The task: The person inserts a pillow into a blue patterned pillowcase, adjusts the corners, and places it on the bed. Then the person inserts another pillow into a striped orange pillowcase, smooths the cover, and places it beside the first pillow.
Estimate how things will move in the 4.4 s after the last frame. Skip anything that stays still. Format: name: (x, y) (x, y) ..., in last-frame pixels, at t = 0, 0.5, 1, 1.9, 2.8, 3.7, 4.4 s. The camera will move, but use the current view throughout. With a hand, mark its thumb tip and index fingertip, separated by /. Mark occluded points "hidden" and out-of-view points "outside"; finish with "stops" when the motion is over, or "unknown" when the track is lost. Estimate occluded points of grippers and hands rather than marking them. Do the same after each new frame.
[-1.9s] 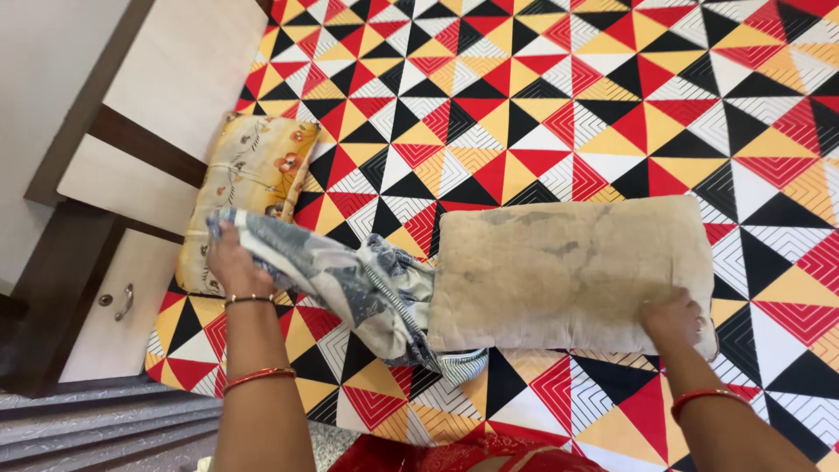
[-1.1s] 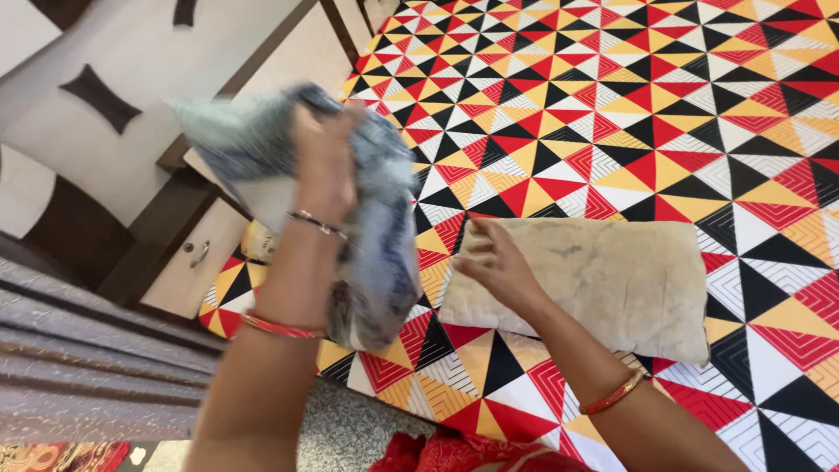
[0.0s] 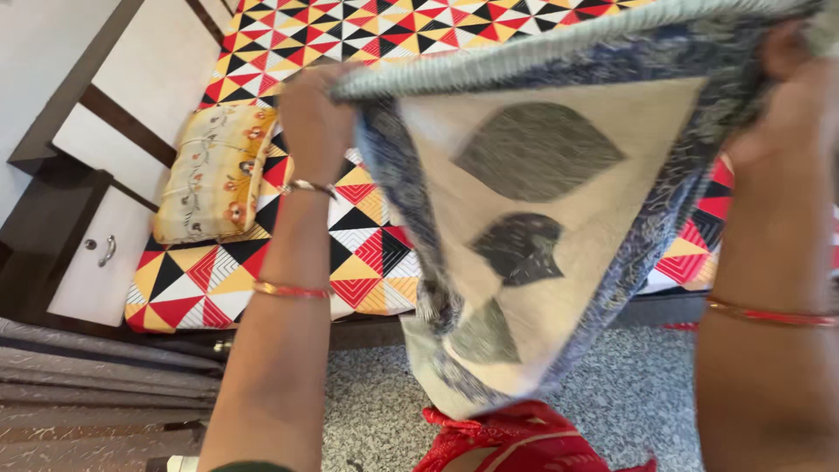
blue leaf-patterned pillowcase: (524, 223) (611, 286) (704, 398) (736, 306) (726, 101) outside (779, 130)
left hand: (342, 98)/(355, 67) (458, 133)/(482, 95) (511, 285)/(506, 283) (556, 155)/(550, 155) outside outside (705, 184)/(707, 171)
right hand: (766, 21)/(746, 25) (817, 161)/(814, 157) outside outside outside outside outside

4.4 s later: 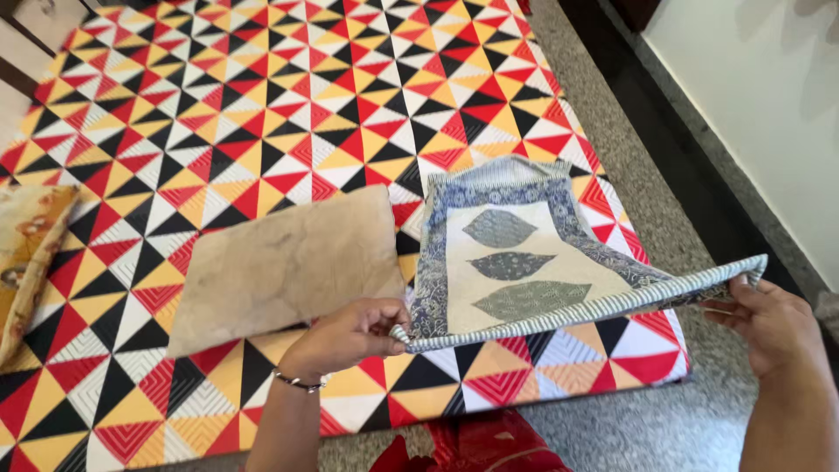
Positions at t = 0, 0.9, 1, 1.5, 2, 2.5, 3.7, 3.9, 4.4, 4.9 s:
blue leaf-patterned pillowcase: (514, 265) (521, 264) (514, 246) (490, 229) (491, 241) (508, 223) (546, 225) (551, 248) (574, 277) (559, 238)
left hand: (403, 356)/(404, 342) (409, 229)/(405, 232) (408, 215)/(404, 218) (408, 219)/(392, 215) (423, 316)/(401, 305) (446, 272)/(437, 265) (535, 309)/(534, 317) (559, 338)/(553, 345) (526, 306)/(576, 285) (518, 307)/(545, 287)
right hand: (741, 278)/(724, 283) (630, 230)/(627, 236) (611, 213)/(609, 218) (549, 206)/(568, 190) (469, 236)/(476, 218) (502, 325)/(506, 306) (569, 294)/(565, 297) (565, 313)/(558, 313) (573, 356)/(579, 351) (538, 278)/(577, 273)

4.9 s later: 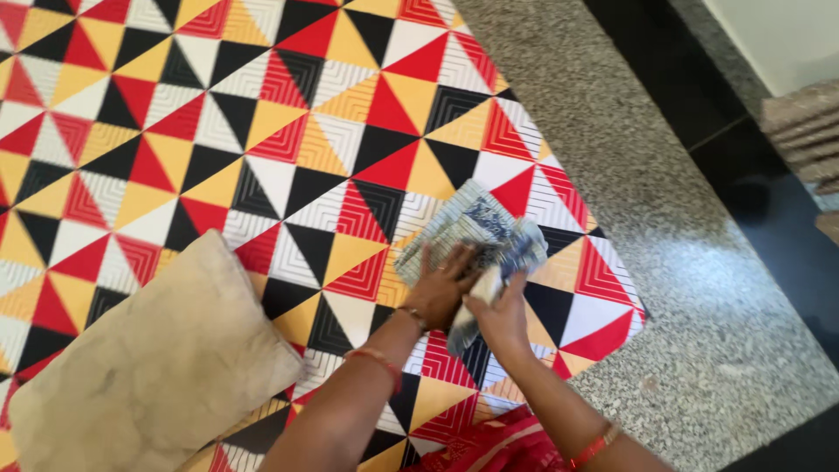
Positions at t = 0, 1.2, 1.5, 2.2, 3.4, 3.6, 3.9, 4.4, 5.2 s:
blue leaf-patterned pillowcase: (475, 256) (472, 244) (546, 269) outside outside stops
left hand: (455, 314)/(476, 271) (423, 339)/(426, 341) (440, 344)/(443, 345) (531, 379)/(526, 378) outside outside outside outside outside
right hand: (467, 296)/(508, 257) (482, 243)/(486, 233) (560, 267)/(558, 259) outside outside outside outside outside outside

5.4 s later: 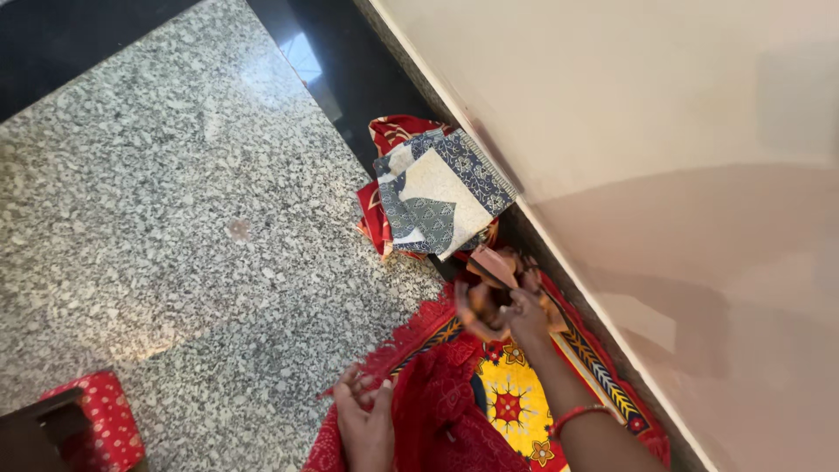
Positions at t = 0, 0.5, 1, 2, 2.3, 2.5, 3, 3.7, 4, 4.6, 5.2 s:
orange striped pillowcase: (496, 288) (346, 348) (261, 451) outside outside outside hidden hidden hidden hidden hidden
left hand: (386, 385)/(358, 369) (352, 376)/(339, 354) (268, 459)/(270, 471) unknown
right hand: (505, 308)/(511, 289) outside/(362, 430) (316, 384)/(292, 364) unknown

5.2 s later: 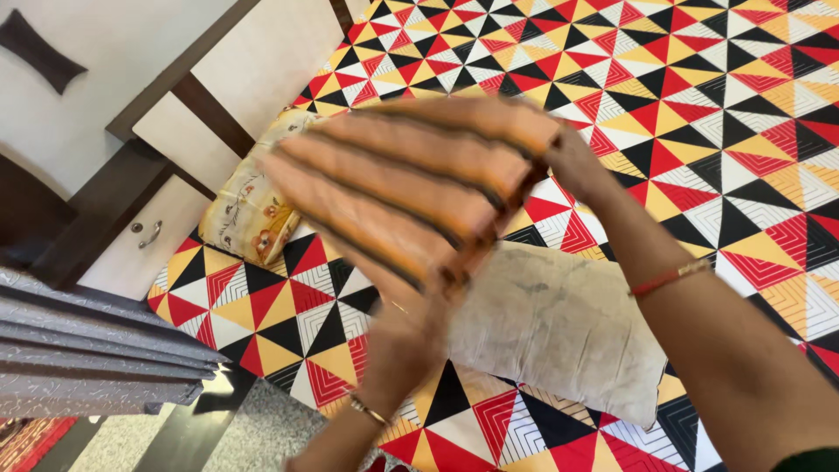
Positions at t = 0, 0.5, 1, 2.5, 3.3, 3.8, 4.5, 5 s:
bare beige pillow: (551, 328) (551, 328) (551, 328) (530, 370) (562, 399) stops
orange striped pillowcase: (413, 184) (444, 324) (434, 322) (523, 264) (551, 270) (555, 279) (566, 279) (604, 253)
left hand: (439, 309)/(432, 270) (518, 408)/(505, 398) (484, 384)/(483, 387) (492, 282)/(476, 276) (566, 366)/(580, 351) (513, 315)/(499, 317) (496, 284)/(526, 269) (543, 234)/(531, 227)
right hand: (532, 149)/(519, 125) (555, 298)/(561, 265) (544, 297)/(553, 273) (602, 380)/(605, 385) (582, 335)/(578, 334) (660, 376)/(647, 376) (617, 311)/(620, 304) (722, 243)/(679, 238)

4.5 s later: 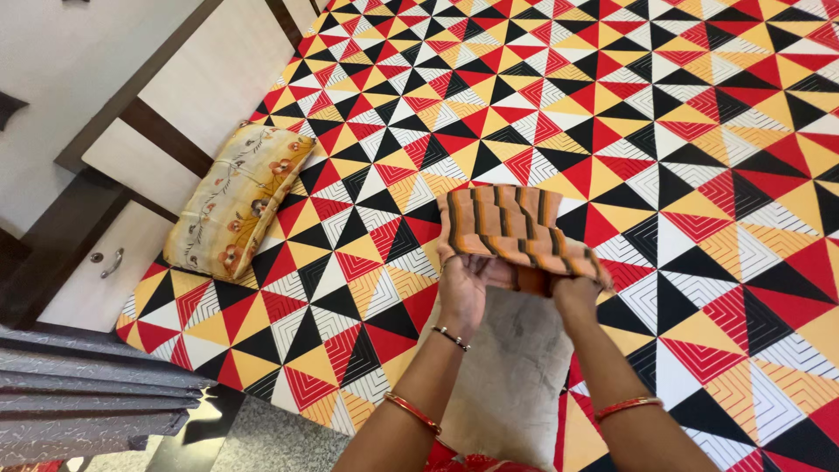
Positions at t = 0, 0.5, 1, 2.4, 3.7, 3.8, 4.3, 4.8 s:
bare beige pillow: (501, 354) (501, 354) (501, 354) (489, 322) (487, 352) (485, 360) (478, 366) (485, 337)
orange striped pillowcase: (511, 239) (531, 204) (514, 125) (521, 182) (521, 205) (519, 212) (510, 219) (511, 201)
left hand: (441, 248)/(470, 233) (473, 195)/(466, 192) (494, 40)/(484, 44) (454, 227)/(460, 242) (446, 271)/(446, 284) (441, 271)/(442, 289) (431, 290)/(431, 317) (501, 289)/(504, 271)
right hand: (564, 263)/(569, 258) (629, 178)/(596, 182) (615, 52)/(591, 55) (560, 257)/(550, 267) (560, 307)/(545, 315) (557, 308)/(541, 322) (548, 323)/(541, 331) (511, 294)/(515, 279)

